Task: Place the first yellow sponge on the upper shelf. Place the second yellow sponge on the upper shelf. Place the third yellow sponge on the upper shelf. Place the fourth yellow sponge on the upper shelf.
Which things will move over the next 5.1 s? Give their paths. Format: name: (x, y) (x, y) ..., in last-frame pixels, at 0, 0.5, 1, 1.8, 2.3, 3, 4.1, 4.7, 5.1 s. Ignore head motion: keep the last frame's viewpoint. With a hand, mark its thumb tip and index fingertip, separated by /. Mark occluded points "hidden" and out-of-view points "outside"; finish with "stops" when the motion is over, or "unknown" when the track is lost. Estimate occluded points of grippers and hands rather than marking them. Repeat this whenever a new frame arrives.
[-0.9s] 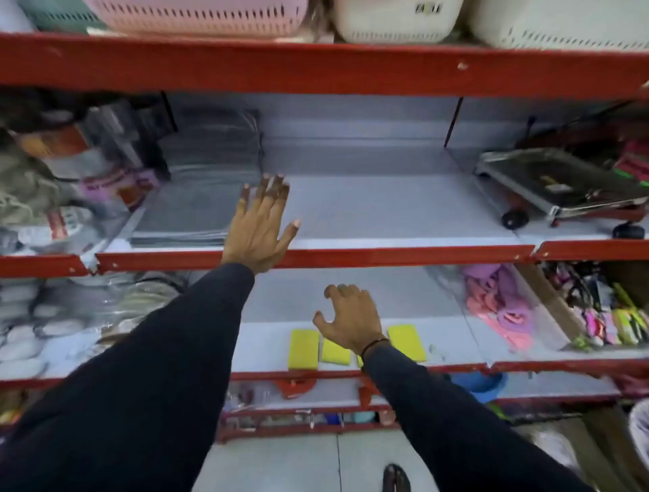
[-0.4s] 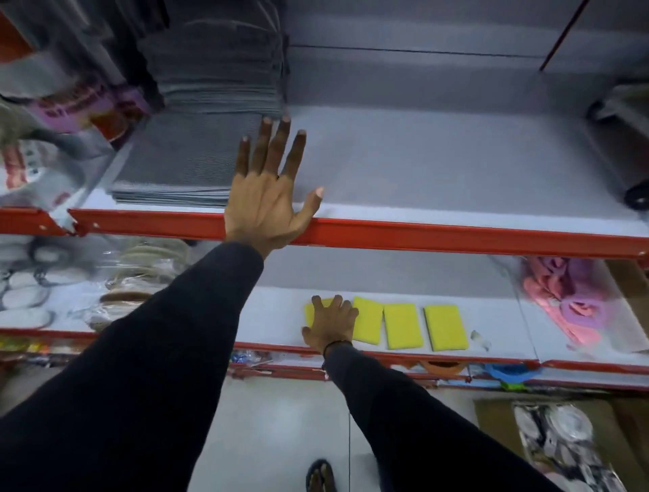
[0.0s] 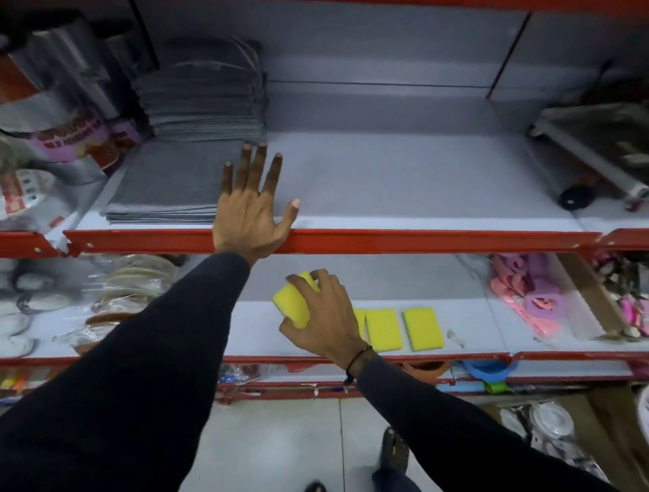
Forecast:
yellow sponge: (295, 299) (340, 204) stops
yellow sponge: (357, 324) (357, 324) (348, 324) (355, 263) (401, 208) stops
yellow sponge: (383, 330) (383, 330) (383, 330) (383, 330) (383, 330) (319, 304) (450, 208) stops
yellow sponge: (423, 329) (423, 329) (423, 329) (423, 329) (423, 329) (423, 329) (394, 313) (529, 192) (550, 224)
left hand: (296, 197)/(273, 149) (295, 195)/(269, 150) (297, 196)/(272, 146) (297, 199)/(273, 149) (296, 199)/(272, 148) (296, 201)/(273, 149) (296, 202)/(276, 152) (296, 205)/(279, 156) (314, 202)/(312, 180)
right hand: (286, 320)/(293, 277) (328, 189)/(361, 163) (332, 326)/(361, 317) (343, 280)/(366, 231) (405, 267)/(416, 271) (320, 332)/(336, 298) (392, 336)/(398, 310) (490, 207)/(520, 194) (449, 197)/(451, 179)

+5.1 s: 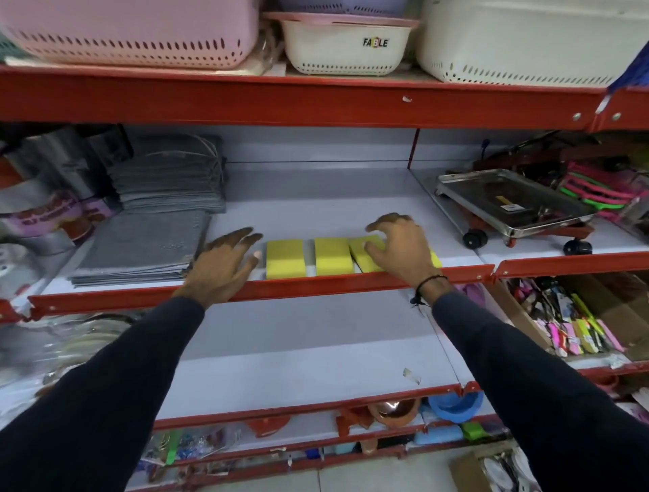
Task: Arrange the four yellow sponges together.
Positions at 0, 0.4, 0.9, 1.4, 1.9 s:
yellow sponge: (285, 258) (283, 262) (304, 262) stops
yellow sponge: (333, 256) (319, 260) (339, 259) (325, 260) (328, 260)
yellow sponge: (428, 258) (428, 258) (428, 258) (407, 257) (400, 263)
left hand: (257, 255)/(258, 237) (279, 270)/(290, 249) (281, 264)/(319, 255) (284, 264)/(319, 255) (288, 270)/(320, 255)
right hand: (366, 244)/(368, 230) (327, 268)/(323, 259) (379, 263)/(358, 257) (417, 257)/(404, 253) (375, 265)/(374, 249)

